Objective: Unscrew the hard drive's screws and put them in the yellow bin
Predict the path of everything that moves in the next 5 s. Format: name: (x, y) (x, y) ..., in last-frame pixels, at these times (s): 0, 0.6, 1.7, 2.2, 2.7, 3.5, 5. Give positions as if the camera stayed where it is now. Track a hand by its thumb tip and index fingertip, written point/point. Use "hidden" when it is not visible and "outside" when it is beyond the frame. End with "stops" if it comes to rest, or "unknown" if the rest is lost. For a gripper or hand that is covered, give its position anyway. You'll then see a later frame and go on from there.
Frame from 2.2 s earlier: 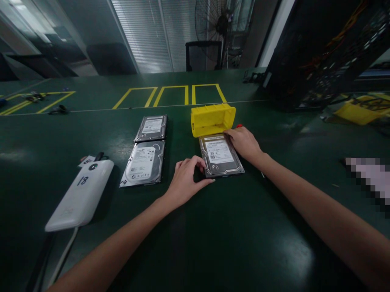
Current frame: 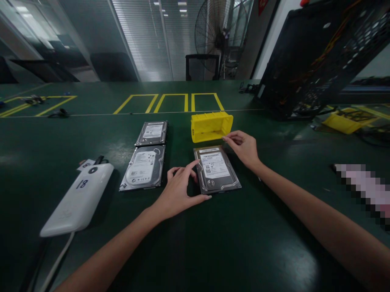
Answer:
right hand: (226, 139)/(225, 138) (223, 144)/(221, 143) stops

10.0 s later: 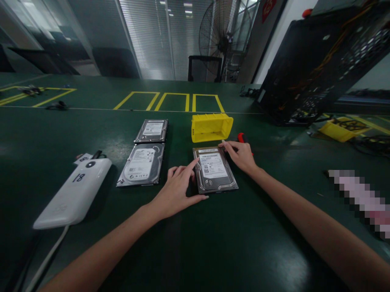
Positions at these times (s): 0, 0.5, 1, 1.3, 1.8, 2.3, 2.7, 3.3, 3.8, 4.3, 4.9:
red and black screwdriver: (243, 140) (243, 140) (243, 140) (243, 140) (243, 140) (247, 147) (250, 152) (264, 94) (239, 109) (233, 114) (234, 114)
right hand: (224, 144)/(219, 146) (223, 144)/(219, 146) (223, 144)/(218, 146) (223, 144)/(219, 146) (223, 144)/(218, 146) (230, 138)/(224, 137) (242, 147)/(245, 139) (270, 63)/(270, 56) (237, 85)/(237, 86) (225, 95)/(229, 92) (229, 92)/(230, 91)

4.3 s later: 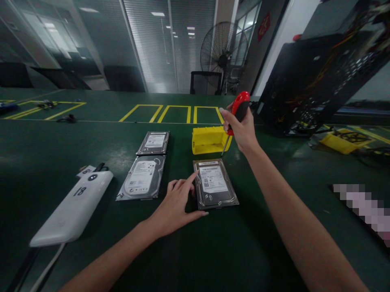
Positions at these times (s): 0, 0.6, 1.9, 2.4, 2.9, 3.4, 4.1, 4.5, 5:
right hand: (224, 111)/(228, 109) (227, 109)/(229, 107) (224, 112)/(226, 108) (221, 115)/(231, 106) (240, 101)/(230, 104) (237, 102)/(234, 102) (248, 98)/(234, 99) (240, 101)/(240, 102) (246, 97)/(242, 99)

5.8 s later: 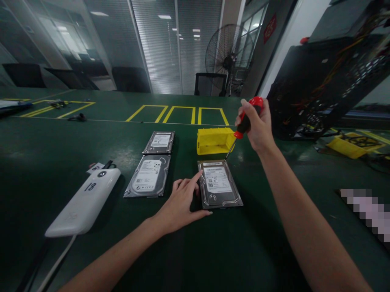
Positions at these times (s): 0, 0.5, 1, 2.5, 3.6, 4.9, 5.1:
right hand: (247, 103)/(248, 104) (254, 99)/(252, 106) (255, 99)/(247, 103) (256, 97)/(245, 105) (250, 103)/(243, 108) (258, 98)/(251, 97) (259, 98)/(248, 99)

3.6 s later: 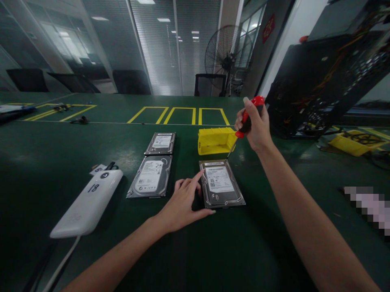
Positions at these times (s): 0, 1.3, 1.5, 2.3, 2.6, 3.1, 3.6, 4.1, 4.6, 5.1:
right hand: (250, 102)/(243, 108) (257, 97)/(251, 96) (258, 97)/(247, 98) (258, 97)/(243, 99) (253, 98)/(253, 101) (256, 96)/(249, 98) (254, 98)/(250, 101) (256, 98)/(252, 99) (260, 95)/(248, 97) (254, 98)/(252, 99)

